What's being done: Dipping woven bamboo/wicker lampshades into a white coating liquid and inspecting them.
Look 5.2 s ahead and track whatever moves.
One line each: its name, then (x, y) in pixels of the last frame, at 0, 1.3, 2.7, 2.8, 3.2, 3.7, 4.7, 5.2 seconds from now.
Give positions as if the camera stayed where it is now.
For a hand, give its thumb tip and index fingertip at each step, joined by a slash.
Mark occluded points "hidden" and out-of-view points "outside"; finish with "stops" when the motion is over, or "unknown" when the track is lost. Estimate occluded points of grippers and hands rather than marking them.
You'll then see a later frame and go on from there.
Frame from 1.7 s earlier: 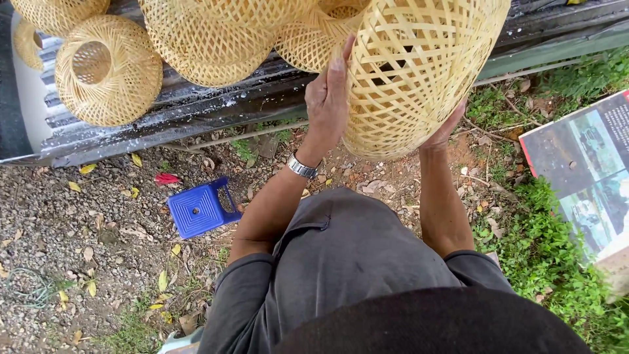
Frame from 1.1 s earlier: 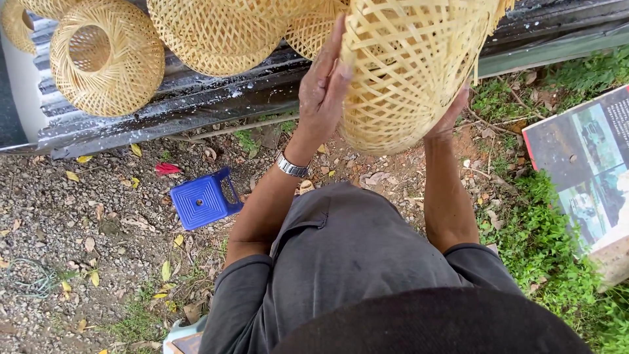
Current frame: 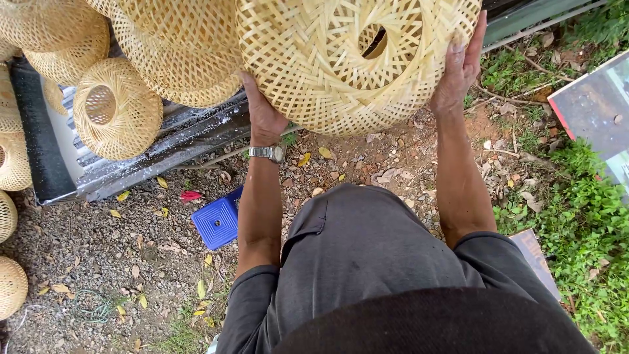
woven bamboo lampshade: (359, 34) (355, 78) (364, 76) (364, 67) (327, 56) (198, 158) (50, 323) outside
left hand: (243, 78)/(270, 57) (291, 123)/(301, 108) (316, 125)/(320, 111) (320, 127)/(320, 113) (312, 161)/(294, 125) (180, 233)/(182, 189) outside outside
right hand: (452, 43)/(486, 13) (365, 106)/(375, 67) (388, 90)/(404, 54) (383, 87)/(405, 48) (344, 122)/(370, 52) (222, 201)/(198, 153) outside outside

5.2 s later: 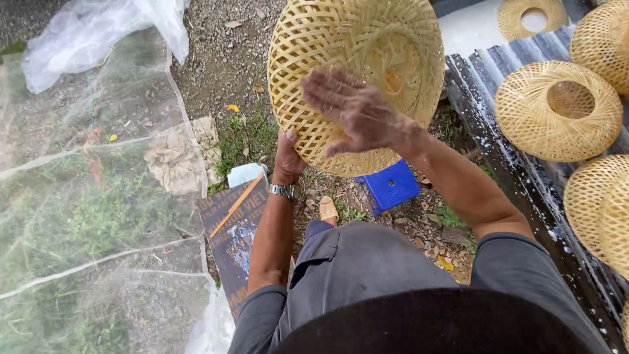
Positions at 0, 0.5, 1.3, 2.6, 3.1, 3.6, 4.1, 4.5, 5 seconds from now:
woven bamboo lampshade: (356, 81) (325, 26) outside outside (464, 17) (464, 21) (461, 26) (463, 18) (457, 18)
left hand: (295, 130)/(303, 103) (263, 72)/(275, 54) outside outside (457, 2)/outside (459, 8)/(467, 2) (457, 12)/(465, 6) (456, 13)/outside (458, 2)/(464, 0)
right hand: (331, 133)/(318, 65) (290, 64)/outside outside outside (456, 12)/(472, 17) (458, 11)/(479, 15) (464, 21)/(479, 26) (471, 17)/(478, 34) (448, 9)/(470, 7)

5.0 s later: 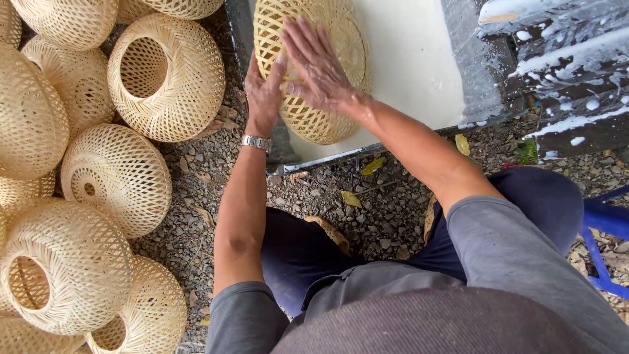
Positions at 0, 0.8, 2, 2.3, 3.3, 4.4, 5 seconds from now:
woven bamboo lampshade: (313, 61) (326, 58) (315, 64) (313, 67) (323, 72) (332, 51) (343, 24)
left hand: (282, 61)/(271, 43) (324, 79)/(277, 38) (282, 73)/(264, 43) (271, 65)/(258, 52) (298, 67)/(265, 47) (312, 91)/(261, 44) (297, 63)/(271, 26)
right hand: (288, 84)/(291, 26) (314, 42)/outside (289, 131)/(281, 77) (297, 57)/(303, 19) (321, 41)/(327, 7) (376, 22)/(362, 1) (381, 15)/outside

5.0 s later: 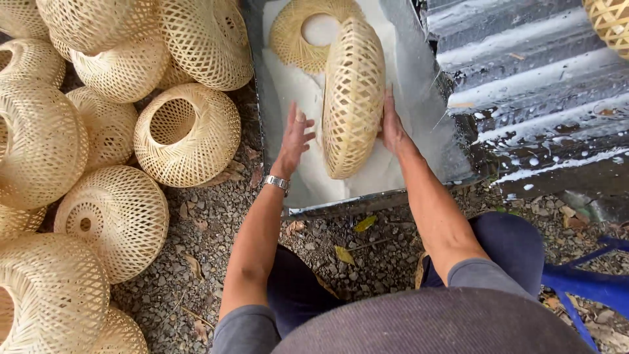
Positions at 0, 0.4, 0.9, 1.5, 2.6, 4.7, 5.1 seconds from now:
woven bamboo lampshade: (354, 96) (344, 71) (342, 106) (340, 109) (350, 115) (333, 97) (346, 117)
left hand: (317, 119)/(297, 94) (336, 141)/(318, 101) (340, 133)/(323, 97) (338, 134)/(310, 102) (295, 156)/(313, 149) (346, 106)/(310, 83) (344, 170)/(329, 139)
right hand: (383, 91)/(368, 81) (382, 83)/(370, 69) (372, 103)/(361, 100) (372, 94)/(365, 87) (371, 121)/(381, 95) unknown

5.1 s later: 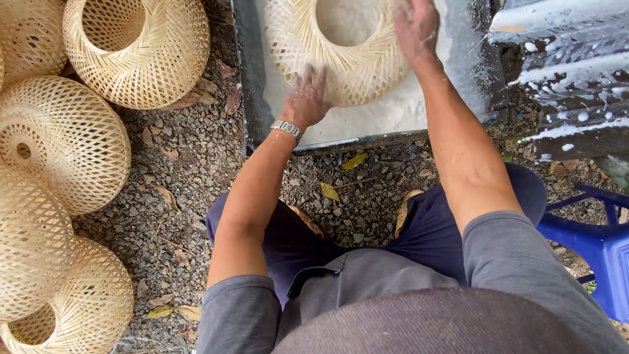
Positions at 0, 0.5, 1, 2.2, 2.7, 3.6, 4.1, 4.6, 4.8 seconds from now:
woven bamboo lampshade: (344, 34) (353, 41) (364, 32) (352, 27) (351, 2) outside outside stops
left hand: (335, 104)/(320, 63) (323, 79)/(277, 66) (303, 48)/(258, 19) (300, 44)/(280, 45) outside (296, 11)/outside (281, 12)/outside stops
right hand: (397, 7)/outside (325, 70)/(341, 48) unknown

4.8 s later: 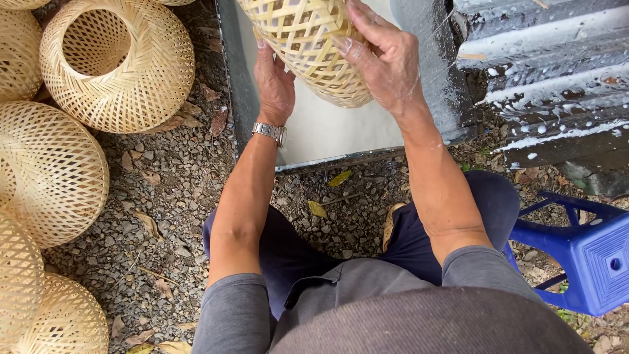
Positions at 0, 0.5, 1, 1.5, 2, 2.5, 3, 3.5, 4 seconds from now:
woven bamboo lampshade: (310, 31) (315, 45) (326, 46) (329, 41) (331, 40) (323, 39) (324, 57) (328, 62) (332, 67)
left hand: (261, 46)/(276, 29) (265, 44)/(281, 22) (280, 41)/(298, 30) (289, 37)/(311, 51) (284, 36)/(310, 35) (273, 35)/(298, 23) (275, 33)/(304, 28) (278, 31)/(301, 50) (279, 32)/(307, 48)
right hand: (343, 40)/(347, 1) (338, 57)/(342, 2) (345, 37)/outside (309, 48)/outside (348, 85)/(393, 36) (353, 59)/(368, 20) (363, 55)/(363, 38) (358, 48)/(361, 26) (348, 42)/(357, 23)

